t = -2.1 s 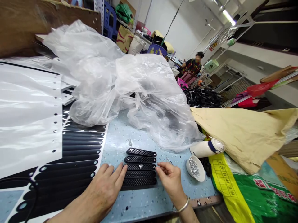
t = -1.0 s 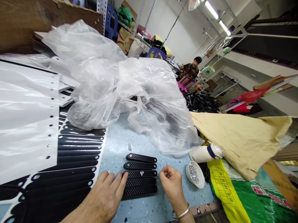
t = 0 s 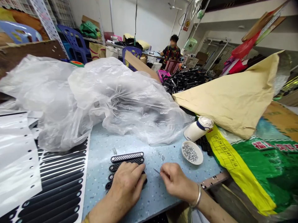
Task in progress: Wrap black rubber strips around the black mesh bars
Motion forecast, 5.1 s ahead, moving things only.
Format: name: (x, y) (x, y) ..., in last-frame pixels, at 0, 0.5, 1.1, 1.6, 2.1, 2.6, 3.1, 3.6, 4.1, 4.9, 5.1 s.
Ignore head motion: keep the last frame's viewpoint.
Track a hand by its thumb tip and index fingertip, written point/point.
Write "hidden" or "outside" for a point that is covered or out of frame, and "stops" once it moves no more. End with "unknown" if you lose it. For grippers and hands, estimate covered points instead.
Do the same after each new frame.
small black hex key: (158, 172) (155, 171) (150, 164) (147, 166) (164, 161) stops
left hand: (143, 173)/(147, 168) (146, 176)/(151, 178) (139, 170)/(143, 168) (139, 169)/(144, 165) (137, 171)/(142, 168) (116, 186)/(122, 178) (112, 188)/(118, 180) stops
right hand: (163, 173)/(162, 178) (155, 177)/(149, 182) (152, 168)/(152, 176) (149, 169)/(150, 178) (167, 164)/(164, 162) (151, 178)/(139, 170) (153, 178)/(141, 169) (152, 179)/(141, 170) (150, 174)/(140, 172) (149, 171)/(139, 171) (149, 171)/(139, 171)

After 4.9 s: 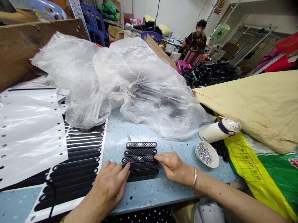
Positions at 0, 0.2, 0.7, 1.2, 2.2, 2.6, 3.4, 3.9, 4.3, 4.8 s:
left hand: (127, 171)/(132, 165) (127, 171)/(132, 165) (127, 170)/(132, 165) (133, 161)/(136, 165) (120, 179)/(133, 168) (111, 181)/(126, 170) (106, 187)/(125, 170) (106, 183)/(125, 169) (100, 178)/(126, 169) (99, 190)/(126, 171)
right hand: (161, 162)/(152, 160) (162, 162)/(152, 160) (163, 164)/(152, 162) (144, 159)/(142, 164) (154, 175)/(143, 168) (165, 174)/(154, 167) stops

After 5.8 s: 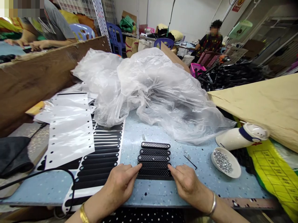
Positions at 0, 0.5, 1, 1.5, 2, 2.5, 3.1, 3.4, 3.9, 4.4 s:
left hand: (134, 172)/(143, 165) (138, 160)/(133, 171) (142, 161)/(135, 170) (143, 161)/(136, 169) (144, 161)/(135, 169) (143, 165)/(136, 171) (130, 179)/(141, 164) (126, 180)/(142, 166) (118, 175)/(140, 165) (117, 176)/(140, 167)

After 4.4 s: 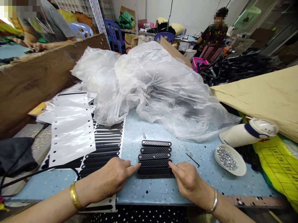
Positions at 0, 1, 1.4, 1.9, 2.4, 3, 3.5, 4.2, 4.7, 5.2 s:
black mesh bar: (155, 171) (150, 172) (155, 170) (156, 169) (155, 169) (151, 168) (156, 161) (156, 165) stops
left hand: (117, 174)/(141, 165) (139, 182)/(144, 172) (137, 186)/(152, 171) (126, 188)/(140, 173) (132, 191)/(140, 170) (137, 187)/(141, 169) unknown
right hand: (178, 172)/(167, 163) (157, 174)/(152, 179) (177, 176)/(168, 171) (172, 179)/(163, 172) (172, 181)/(163, 173) (182, 176)/(175, 175) unknown

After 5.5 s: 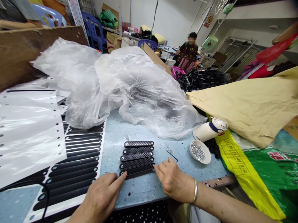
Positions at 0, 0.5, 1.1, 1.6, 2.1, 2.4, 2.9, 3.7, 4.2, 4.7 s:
black mesh bar: (138, 169) (138, 169) (137, 179) stops
black rubber strip: outside outside outside outside outside outside outside outside (86, 208) (127, 206)
white backing sheet of black strips: (77, 165) (77, 165) (63, 187) (65, 190) (73, 183) (71, 179) (71, 176) (73, 173) (81, 176) (81, 169)
left hand: (116, 182)/(127, 173) (116, 182)/(127, 173) outside outside outside outside outside outside outside unknown
right hand: (162, 176)/(153, 168) (160, 172)/(151, 170) outside outside outside outside outside outside (100, 185)/(100, 181) (125, 210)/(118, 203)

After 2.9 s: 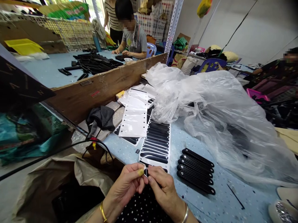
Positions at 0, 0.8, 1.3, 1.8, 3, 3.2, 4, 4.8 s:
black mesh bar: (196, 183) (196, 183) (196, 183) (196, 183) (197, 173) (196, 172) (192, 182) (190, 181)
black rubber strip: (147, 172) (154, 174) (174, 172) (196, 196) (208, 185) (210, 185) (193, 180) (190, 179)
left hand: (146, 169)/(146, 174) (151, 168)/(151, 174) (141, 174)/(139, 180) unknown
right hand: (150, 177)/(141, 177) (150, 177)/(147, 169) (187, 164)/(182, 161) (194, 198)/(188, 188) (212, 190)/(210, 185) (213, 189)/(211, 185) (205, 188)/(201, 183) (202, 187)/(198, 185)

